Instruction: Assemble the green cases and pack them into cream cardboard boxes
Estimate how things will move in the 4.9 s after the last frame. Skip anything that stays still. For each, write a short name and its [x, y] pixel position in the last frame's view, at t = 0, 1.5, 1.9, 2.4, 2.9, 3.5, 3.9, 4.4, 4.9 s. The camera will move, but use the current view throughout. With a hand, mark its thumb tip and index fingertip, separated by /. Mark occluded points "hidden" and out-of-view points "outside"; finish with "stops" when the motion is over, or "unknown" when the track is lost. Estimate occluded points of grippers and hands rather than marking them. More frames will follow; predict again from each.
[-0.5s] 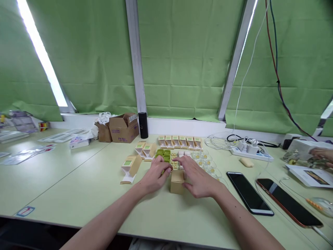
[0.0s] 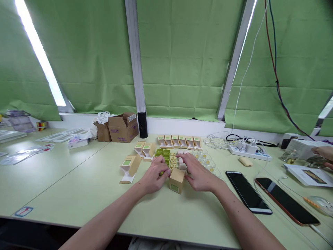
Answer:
closed cream cardboard box: [177, 181] [179, 181] [177, 178] [160, 130] hidden hidden hidden hidden [156, 138]
open cream cardboard box: [161, 141] [161, 141] [161, 141] [161, 141] [161, 141] [161, 141] [163, 140] [162, 139] [144, 159]
left hand: [171, 170]/[166, 180] [177, 185]/[182, 177] [177, 180]/[183, 168] [158, 134]/[162, 126] [157, 135]/[156, 131] [160, 139]/[160, 134] [160, 140]/[161, 141] [158, 132]/[160, 135] [132, 157]/[134, 163]
right hand: [188, 177]/[176, 158] [189, 161]/[186, 157] [189, 161]/[186, 158] [188, 162]/[185, 159] [185, 163]/[182, 159] stops

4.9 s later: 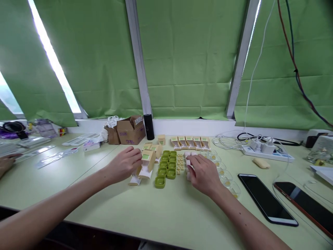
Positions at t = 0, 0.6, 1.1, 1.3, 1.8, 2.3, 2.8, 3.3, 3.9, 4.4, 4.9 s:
open cream cardboard box: [147, 162] [149, 169] [145, 169] stops
green plastic case: [160, 182] [160, 182] [161, 182] [162, 184] [184, 160] [184, 160] [183, 159] [184, 160] [183, 162] [176, 157] [178, 158]
left hand: [139, 160]/[141, 165] [142, 178]/[147, 177] [159, 186]/[156, 188] [160, 186]/[157, 190] [177, 163]/[182, 165] [179, 164]/[183, 160] [178, 160]/[179, 158] [179, 161]/[179, 159] [178, 168]/[185, 156] [175, 163]/[174, 152] [178, 164]/[174, 154]
right hand: [191, 165]/[187, 161] [189, 168]/[186, 165] [188, 170]/[185, 167] [187, 171]/[184, 167] [186, 168]/[185, 155] [186, 164]/[186, 157] [184, 167]/[184, 156] [184, 168]/[185, 157] [184, 168]/[184, 158] [185, 177]/[179, 175] [182, 181]/[179, 182]

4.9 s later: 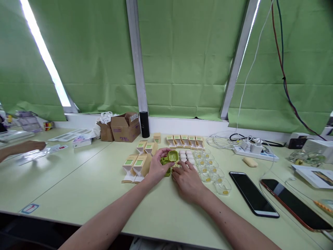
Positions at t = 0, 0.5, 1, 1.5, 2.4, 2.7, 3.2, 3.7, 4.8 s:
green plastic case: [173, 156] [172, 156] [173, 156] [176, 159] [176, 160] [177, 160] [177, 163] stops
small cream plastic insert: hidden [176, 169] [183, 158] [187, 159] [182, 159] [182, 160] [180, 161] hidden hidden
left hand: [174, 162]/[170, 152] [173, 162]/[169, 151] [172, 162]/[169, 152] [174, 165]/[174, 155] [175, 166]/[175, 156] [176, 167]/[176, 156] [177, 168]/[179, 157] [177, 170]/[181, 158] [177, 171]/[181, 160]
right hand: [177, 179]/[174, 179] [179, 171]/[175, 173] [184, 160]/[181, 157] [188, 153]/[187, 159] [181, 160]/[186, 159] [182, 161]/[181, 159] [184, 162]/[179, 161] [183, 163]/[180, 165] [183, 163]/[180, 166]

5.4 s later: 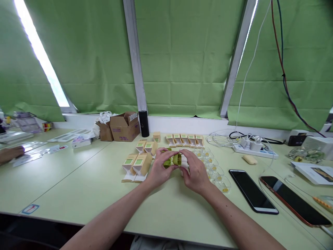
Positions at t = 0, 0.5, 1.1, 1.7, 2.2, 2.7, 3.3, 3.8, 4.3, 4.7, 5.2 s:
left hand: [177, 164]/[178, 154] [174, 161]/[175, 156] [178, 160]/[176, 162] [179, 160]/[175, 162] [179, 159]/[175, 162] [179, 159]/[174, 162] [178, 158]/[174, 161] [178, 158]/[173, 161] [174, 156]/[173, 156] [175, 164]/[176, 152] [177, 164]/[177, 154]
right hand: [183, 167]/[179, 152] [185, 164]/[181, 151] [185, 166]/[178, 154] [185, 167]/[178, 155] [185, 167]/[178, 155] [185, 166]/[178, 155] [185, 166]/[178, 154] [185, 166]/[179, 154] [185, 165]/[181, 152] [183, 164]/[181, 153] [183, 164]/[177, 160]

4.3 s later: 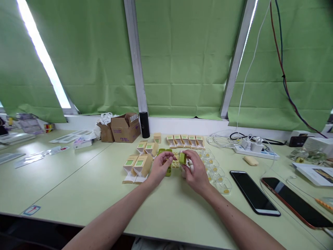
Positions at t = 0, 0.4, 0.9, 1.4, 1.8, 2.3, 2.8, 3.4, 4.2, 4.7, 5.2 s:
left hand: [175, 157]/[174, 157] [176, 165]/[177, 153] [177, 165]/[178, 155] [176, 165]/[178, 156] [176, 165]/[178, 156] [176, 164]/[178, 156] [176, 164]/[177, 156] [176, 164]/[177, 154] [173, 159]/[173, 157] [174, 159]/[174, 155] [179, 165]/[179, 154]
right hand: [186, 166]/[181, 153] [184, 165]/[182, 154] [183, 166]/[178, 161] [183, 166]/[176, 160] [183, 166]/[176, 160] [184, 166]/[177, 161] [183, 165]/[175, 162] [183, 165]/[178, 157] [182, 166]/[181, 153] stops

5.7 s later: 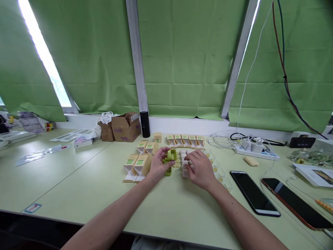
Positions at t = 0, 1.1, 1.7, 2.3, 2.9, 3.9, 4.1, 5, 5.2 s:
green plastic case: [172, 155] [171, 156] [173, 157] [173, 157] [175, 159] [178, 161] [178, 161] [178, 160] [178, 163]
white rounded plastic piece: [185, 173] [187, 157] [187, 158] [188, 157] [183, 158] [182, 160] [182, 160] [179, 160] [181, 163]
left hand: [176, 162]/[170, 151] [176, 163]/[169, 151] [177, 164]/[171, 152] [176, 164]/[171, 152] [176, 165]/[175, 154] [180, 168]/[178, 157] [180, 169]/[178, 157] [175, 159]/[180, 157] [178, 160]/[182, 164]
right hand: [188, 165]/[185, 163] [189, 155]/[187, 156] [186, 159]/[187, 154] [184, 160]/[185, 154] [182, 159]/[182, 156] [181, 158]/[180, 161] [181, 158]/[180, 161] [180, 166]/[180, 153] [181, 166]/[176, 157]

